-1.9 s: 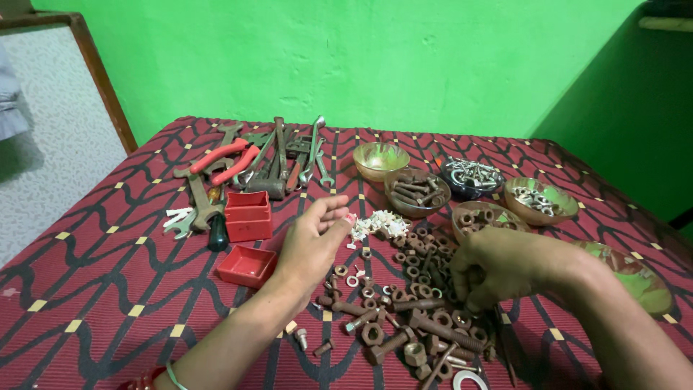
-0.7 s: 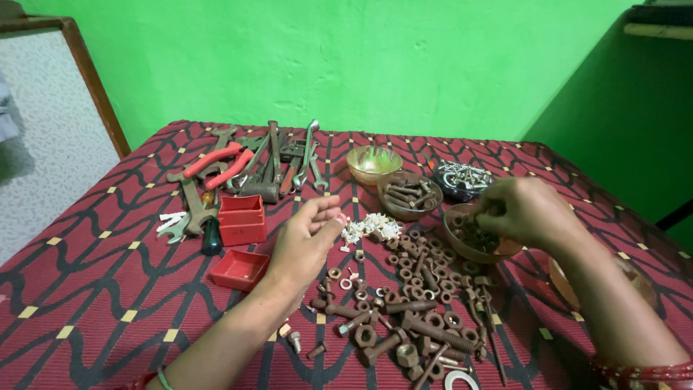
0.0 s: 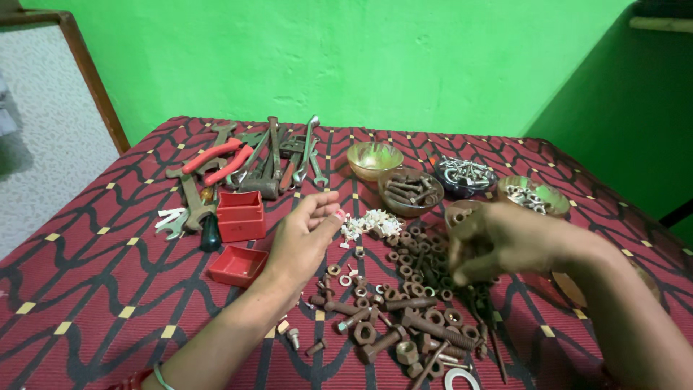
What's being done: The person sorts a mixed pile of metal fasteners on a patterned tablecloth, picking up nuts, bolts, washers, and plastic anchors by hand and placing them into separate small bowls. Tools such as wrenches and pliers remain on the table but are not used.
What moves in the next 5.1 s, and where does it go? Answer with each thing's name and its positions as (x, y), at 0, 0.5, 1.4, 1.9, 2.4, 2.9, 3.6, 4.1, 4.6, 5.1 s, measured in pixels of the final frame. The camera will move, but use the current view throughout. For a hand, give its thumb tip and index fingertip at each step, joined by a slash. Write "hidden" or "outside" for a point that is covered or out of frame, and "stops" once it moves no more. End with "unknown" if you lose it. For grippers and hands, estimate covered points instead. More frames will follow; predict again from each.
rusty hex nut: (453, 316) (453, 316) (449, 316) (436, 282) (456, 210) (492, 207) hidden hidden hidden hidden
rusty hex nut: (417, 290) (417, 290) (417, 290) (417, 290) (417, 290) (417, 290) (417, 290) (417, 290) (436, 306) (432, 304)
right hand: (455, 284)/(453, 273) (453, 331)/(452, 311) (458, 329)/(453, 311) (440, 291)/(424, 281) (464, 218)/(450, 206) (497, 210)/(493, 193) (464, 248)/(456, 236) (429, 297)/(423, 285) (445, 321)/(450, 311) (447, 315)/(442, 305)

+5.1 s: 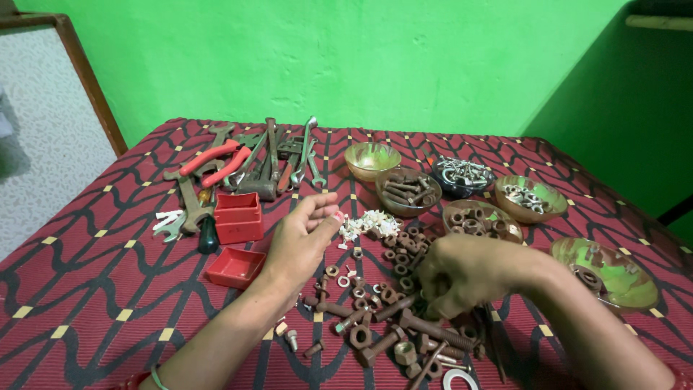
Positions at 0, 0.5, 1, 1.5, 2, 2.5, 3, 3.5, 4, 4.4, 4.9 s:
rusty hex nut: (430, 303) (483, 202) (475, 224) hidden hidden hidden hidden hidden hidden hidden hidden
small rusty nut: hidden hidden hidden hidden hidden (414, 288) (434, 243) (483, 221) (479, 209) hidden hidden
right hand: (445, 314)/(439, 305) (481, 212)/(493, 208) (479, 230)/(488, 221) (442, 242)/(440, 233) (420, 285)/(412, 279) (424, 295)/(391, 284) (446, 249)/(433, 237) (489, 228)/(483, 214) (482, 214)/(481, 200) (466, 210)/(465, 197) (428, 263)/(419, 254)

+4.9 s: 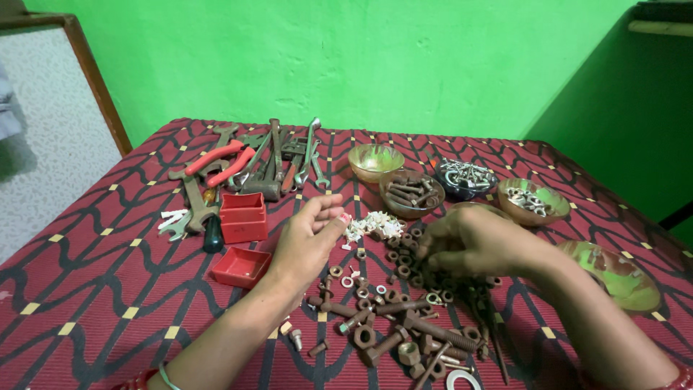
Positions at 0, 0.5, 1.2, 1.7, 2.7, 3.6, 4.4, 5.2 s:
small rusty nut: hidden (454, 277) (446, 286) (451, 285) (498, 215) hidden hidden hidden
small rusty nut: hidden hidden hidden hidden hidden hidden (443, 276) (480, 219)
right hand: (433, 265)/(424, 256) (460, 283)/(449, 269) (448, 293)/(443, 271) (463, 291)/(439, 275) (505, 222)/(502, 210) (431, 257)/(417, 248) (452, 282)/(443, 264) (481, 226)/(485, 208)

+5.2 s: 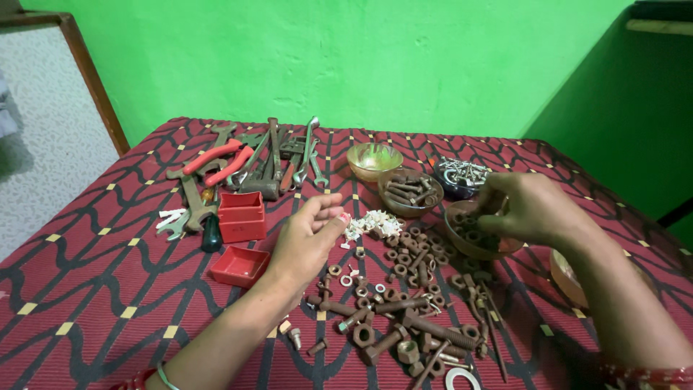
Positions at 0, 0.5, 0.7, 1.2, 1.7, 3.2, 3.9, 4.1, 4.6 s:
small rusty nut: hidden hidden hidden hidden (399, 256) (411, 229) (403, 255) (428, 226) (472, 213)
right hand: (480, 225)/(484, 206) (457, 220)/(458, 208) (436, 241)/(420, 231) (433, 263)/(420, 259) (408, 264)/(393, 247) (422, 239)/(412, 225) (411, 262)/(399, 249) (435, 235)/(426, 222) (473, 219)/(471, 203)

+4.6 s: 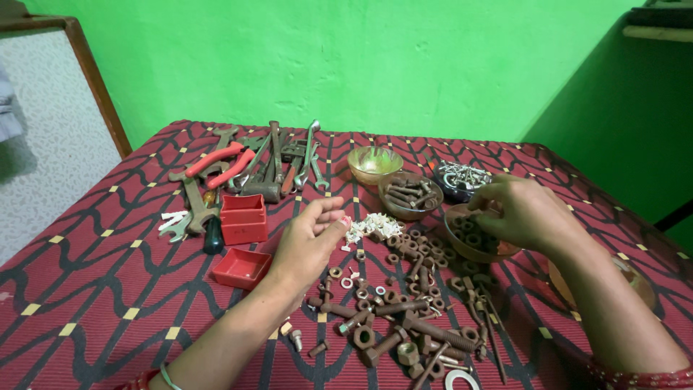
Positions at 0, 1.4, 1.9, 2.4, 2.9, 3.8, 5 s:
amber bowl of rusty nuts: (479, 236) (479, 236) (479, 236) (479, 236) hidden hidden (493, 235)
small rusty nut: hidden (437, 258) (437, 267) (481, 207) hidden hidden hidden
right hand: (474, 221)/(472, 205) (446, 262)/(430, 250) (446, 269)/(416, 240) (486, 211)/(483, 189) (443, 230)/(439, 209) (440, 245)/(432, 223) (471, 212)/(476, 197)

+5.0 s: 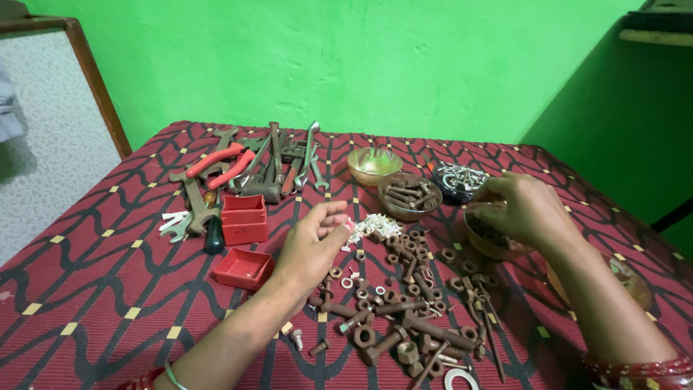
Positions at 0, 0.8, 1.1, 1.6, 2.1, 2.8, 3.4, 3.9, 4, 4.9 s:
amber bowl of rusty nuts: (496, 235) (502, 215) stops
rusty hex nut: (447, 256) (447, 256) (448, 255) (446, 241) (491, 221) hidden hidden hidden hidden hidden
rusty hex nut: (469, 268) (469, 268) (469, 268) (469, 268) (469, 268) (469, 268) (462, 258) (445, 225) (460, 206) (507, 234)
right hand: (472, 212)/(477, 197) (454, 263)/(445, 238) (458, 263)/(447, 246) (439, 246)/(448, 234) (498, 231)/(499, 213) (465, 247)/(467, 240) (465, 268)/(470, 250) (444, 233)/(442, 217) (464, 219)/(467, 195) (515, 250)/(524, 236)

